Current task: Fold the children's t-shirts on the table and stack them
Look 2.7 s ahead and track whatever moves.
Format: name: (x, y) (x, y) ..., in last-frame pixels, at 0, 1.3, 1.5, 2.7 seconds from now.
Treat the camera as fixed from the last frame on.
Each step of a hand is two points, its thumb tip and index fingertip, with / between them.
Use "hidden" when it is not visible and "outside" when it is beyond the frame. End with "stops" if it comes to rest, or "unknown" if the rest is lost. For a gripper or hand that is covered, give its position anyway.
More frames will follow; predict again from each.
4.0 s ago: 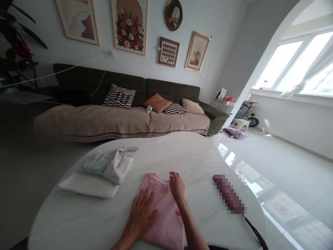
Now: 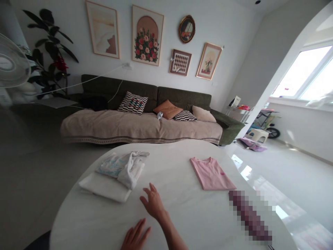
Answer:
grey t-shirt with blue print: (123, 167) (129, 199) (157, 232) (170, 204)
left hand: (145, 248)/(151, 229) (130, 224)/(123, 208) (142, 225)/(144, 231) unknown
right hand: (142, 199)/(144, 190) (137, 227)/(137, 229) outside (223, 158)/(226, 155)

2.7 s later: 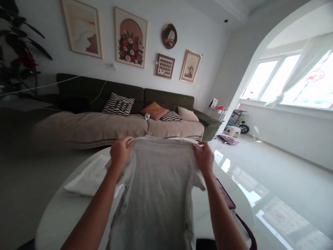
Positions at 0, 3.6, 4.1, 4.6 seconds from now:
grey t-shirt with blue print: (157, 191) (161, 165) (160, 197) (161, 194)
right hand: (196, 148)/(199, 146) (222, 160)/(222, 155) (197, 212)/(199, 218) (160, 206)/(163, 194)

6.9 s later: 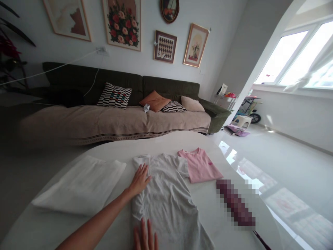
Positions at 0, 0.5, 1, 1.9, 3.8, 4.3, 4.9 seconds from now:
grey t-shirt with blue print: (166, 203) (157, 206) (158, 206) (149, 207) hidden (146, 226) (147, 222)
left hand: (149, 174)/(149, 165) (146, 187)/(145, 174) (141, 235)/(140, 212) (141, 234)/(141, 211) unknown

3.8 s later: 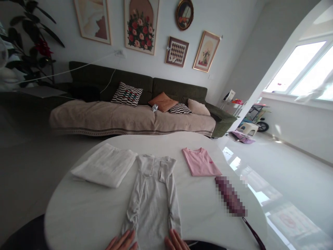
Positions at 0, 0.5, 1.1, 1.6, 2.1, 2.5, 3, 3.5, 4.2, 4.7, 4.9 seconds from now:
grey t-shirt with blue print: hidden (154, 199) (153, 197) (159, 169) (159, 191) (158, 194) (159, 207) (166, 205) (195, 198) (207, 155) (202, 156)

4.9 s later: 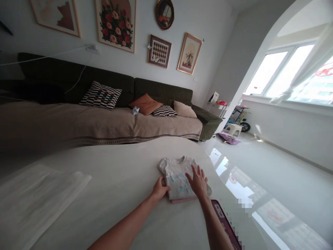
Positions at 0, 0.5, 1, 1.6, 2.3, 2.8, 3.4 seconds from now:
grey t-shirt with blue print: (181, 178) (173, 207) stops
white t-shirt with pink print: (37, 203) (37, 203) (49, 199) (121, 231) (130, 168) (85, 205) (112, 155)
left hand: (173, 186)/(168, 177) (70, 214)/(75, 200) outside (28, 193)/(63, 184) (45, 214)/(59, 199) outside/(21, 137) outside
right hand: (188, 174)/(192, 166) (175, 188)/(178, 180) outside (128, 231)/(130, 236) unknown

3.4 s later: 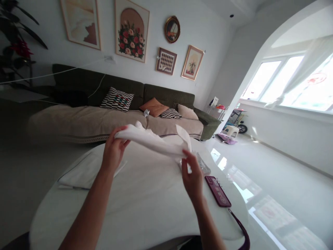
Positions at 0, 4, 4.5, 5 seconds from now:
white t-shirt with pink print: (155, 142) (148, 167) (147, 189) (145, 190)
left hand: (127, 138)/(126, 129) (111, 178)/(107, 179) (100, 219)/(99, 216) (149, 193)/(148, 184)
right hand: (185, 161)/(183, 151) (187, 179)/(187, 181) unknown

